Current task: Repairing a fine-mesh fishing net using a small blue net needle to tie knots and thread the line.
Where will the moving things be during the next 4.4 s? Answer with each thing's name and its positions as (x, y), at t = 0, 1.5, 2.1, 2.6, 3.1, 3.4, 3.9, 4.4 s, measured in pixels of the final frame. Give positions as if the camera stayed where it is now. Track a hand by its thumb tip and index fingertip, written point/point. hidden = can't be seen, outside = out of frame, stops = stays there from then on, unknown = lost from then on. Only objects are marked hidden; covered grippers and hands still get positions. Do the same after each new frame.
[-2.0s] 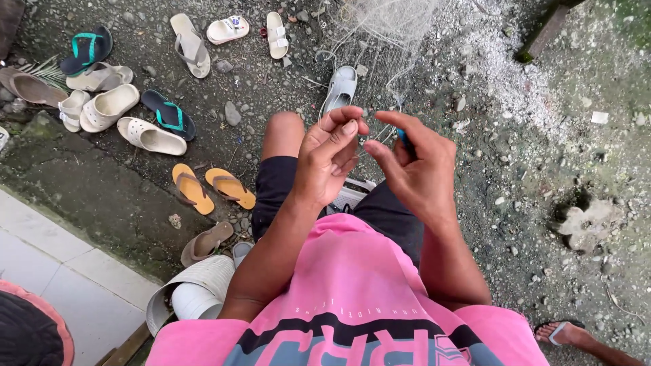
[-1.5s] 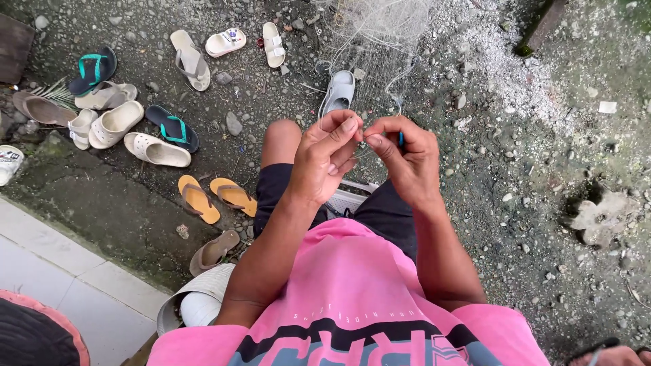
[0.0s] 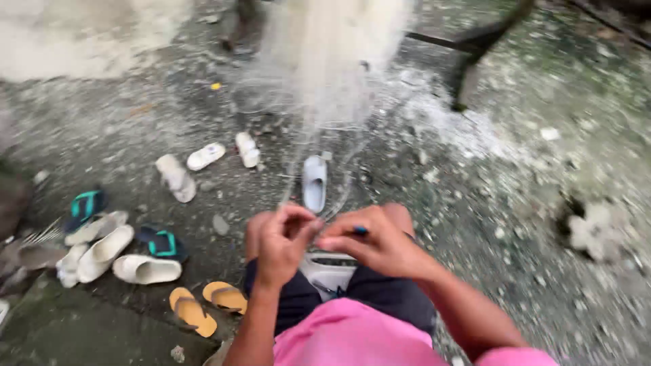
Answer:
blue net needle: (356, 231) (269, 269) (195, 287) (208, 299) (380, 268) (580, 315) (418, 321) (463, 264)
blue-handled scissors: hidden (342, 312) (325, 289) (339, 281) (385, 341) outside (448, 346) (462, 291)
white fine-mesh fishing net: (325, 56) (332, 167) (327, 107) (324, 116) (332, 109) (331, 132) (358, 131) (332, 143)
left hand: (316, 223)/(311, 220) (302, 243)/(322, 234) (217, 256)/(246, 254) (234, 264)/(257, 268) (260, 246)/(267, 239) (285, 227)/(288, 214) (395, 193)/(401, 185) (325, 210)/(324, 210)
right hand: (323, 245)/(321, 249) (414, 287)/(444, 259) (328, 299)/(332, 272) (340, 267)/(333, 247) (380, 283)/(355, 281) (557, 321)/(537, 314) (422, 332)/(410, 325) (465, 272)/(445, 263)

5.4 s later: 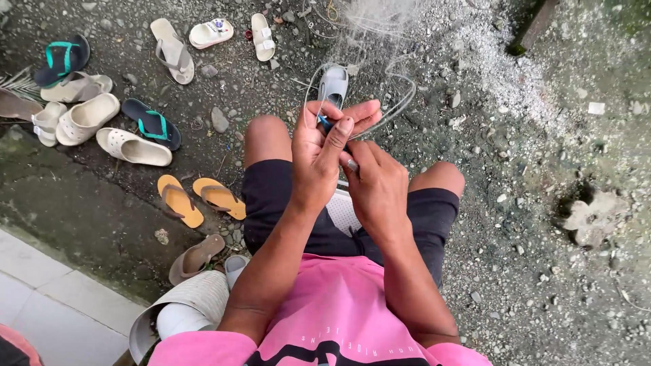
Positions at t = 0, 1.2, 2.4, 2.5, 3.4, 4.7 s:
blue net needle: (325, 123) (308, 130) (279, 118) (288, 125) (489, 113) (461, 137)
blue-handled scissors: (349, 161) (347, 110) (342, 229) stops
white fine-mesh fishing net: (371, 22) (345, 24) outside outside outside (400, 26)
left hand: (352, 119)/(345, 116) (330, 117)/(325, 122) (269, 88)/(259, 89) (278, 95)/(270, 95) (300, 46)/(359, 48) (286, 89)/(287, 76)
right hand: (340, 150)/(347, 148) (353, 113)/(355, 109) (330, 164)/(341, 166) (309, 144)/(327, 135) (442, 96)/(465, 115) (417, 132)/(440, 141)

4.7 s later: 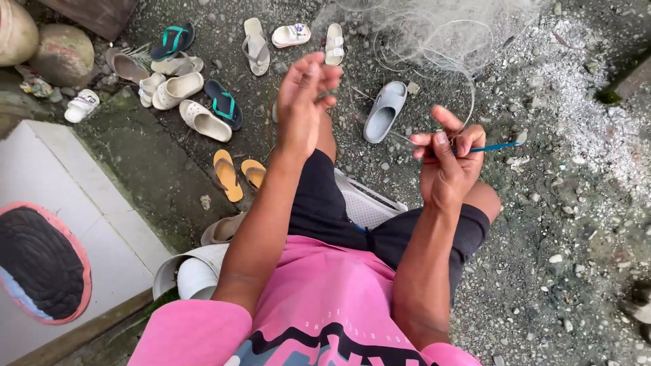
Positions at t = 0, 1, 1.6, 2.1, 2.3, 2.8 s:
blue net needle: (483, 148) (399, 115) (394, 122) (465, 145) (466, 143) (463, 151)
white fine-mesh fishing net: (437, 28) outside outside outside outside outside
left hand: (317, 68)/(323, 60) (383, 128)/(393, 86) (367, 139)/(374, 154) (272, 139)/(254, 137) (324, 151)/(283, 144) (311, 89)/(265, 63)
right hand: (438, 135)/(460, 150) (382, 122)/(379, 102) (399, 116)/(379, 112) (512, 123)/(475, 146) (512, 127)/(469, 146) (504, 139)/(466, 153)

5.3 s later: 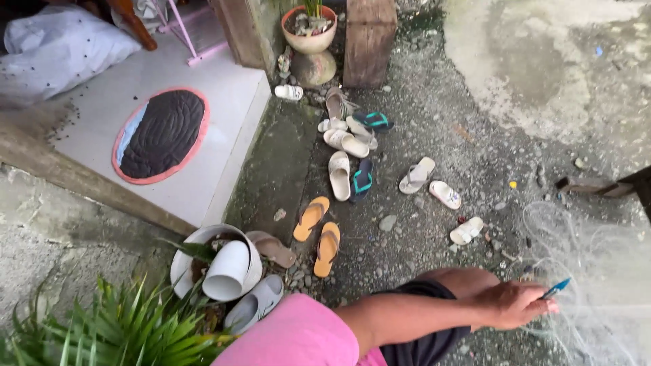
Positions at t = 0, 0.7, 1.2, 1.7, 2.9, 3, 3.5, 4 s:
blue net needle: (552, 291) (543, 272) outside outside outside outside outside outside
white fine-mesh fishing net: (600, 290) outside outside outside outside outside outside outside
left hand: (550, 310)/(537, 310) (551, 297)/(553, 301) outside (551, 307)/(510, 258) (617, 359)/(623, 358) (614, 353)/(617, 352) (612, 346)/(615, 347) (609, 340)/(612, 340)

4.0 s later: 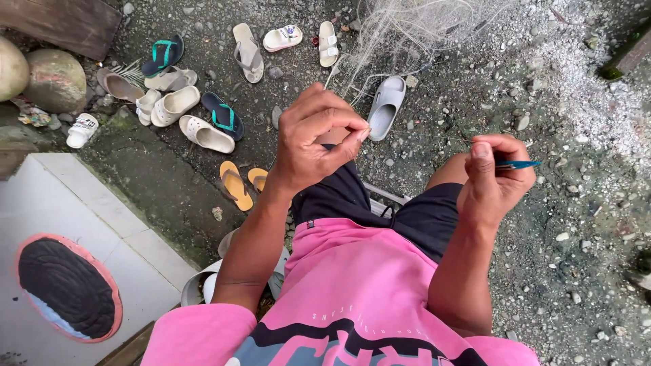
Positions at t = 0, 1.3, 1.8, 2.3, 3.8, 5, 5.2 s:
blue net needle: (511, 165) (440, 133) (466, 162) (493, 160) (416, 142) (435, 186) (451, 190)
white fine-mesh fishing net: (422, 28) (436, 19) (436, 14) (401, 57) (429, 24) (477, 6) (474, 23)
left hand: (366, 127)/(365, 128) (358, 117)/(341, 104) (354, 72)/(382, 72) (296, 137)/(309, 118) (309, 134)/(297, 132) (335, 151)/(317, 143) (356, 159)/(338, 151)
right hand: (481, 143)/(481, 141) (400, 131)/(399, 130) (422, 159)/(420, 155) (453, 155)/(452, 153) (384, 139)/(379, 138) (398, 165)/(399, 160) (415, 172)/(415, 167)

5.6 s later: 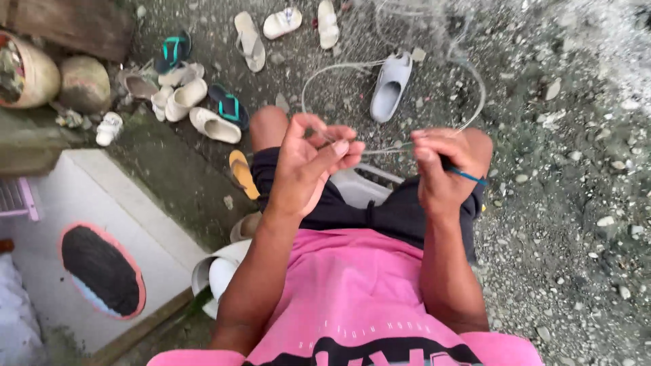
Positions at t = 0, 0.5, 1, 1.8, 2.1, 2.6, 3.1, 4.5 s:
blue net needle: (460, 173) (474, 166) (467, 218) (369, 197) (360, 159) (324, 158) (344, 245) (397, 233)
white fine-mesh fishing net: (417, 22) (413, 22) (421, 8) (368, 35) (353, 52) (358, 59) (348, 58) (329, 69)
left hand: (343, 143)/(323, 126) (370, 158)/(338, 140) (362, 157)/(328, 144) (340, 151)/(315, 143) (329, 156)/(308, 148) (333, 166)/(315, 159) (326, 155)/(303, 149) (307, 157)/(295, 152)
right hand: (416, 146)/(420, 142) (435, 136)/(435, 133) (428, 164)/(433, 161) (347, 163)/(355, 149) (364, 160)/(362, 147) (332, 163)/(334, 144) (339, 247)/(353, 240) (381, 233)/(382, 225)

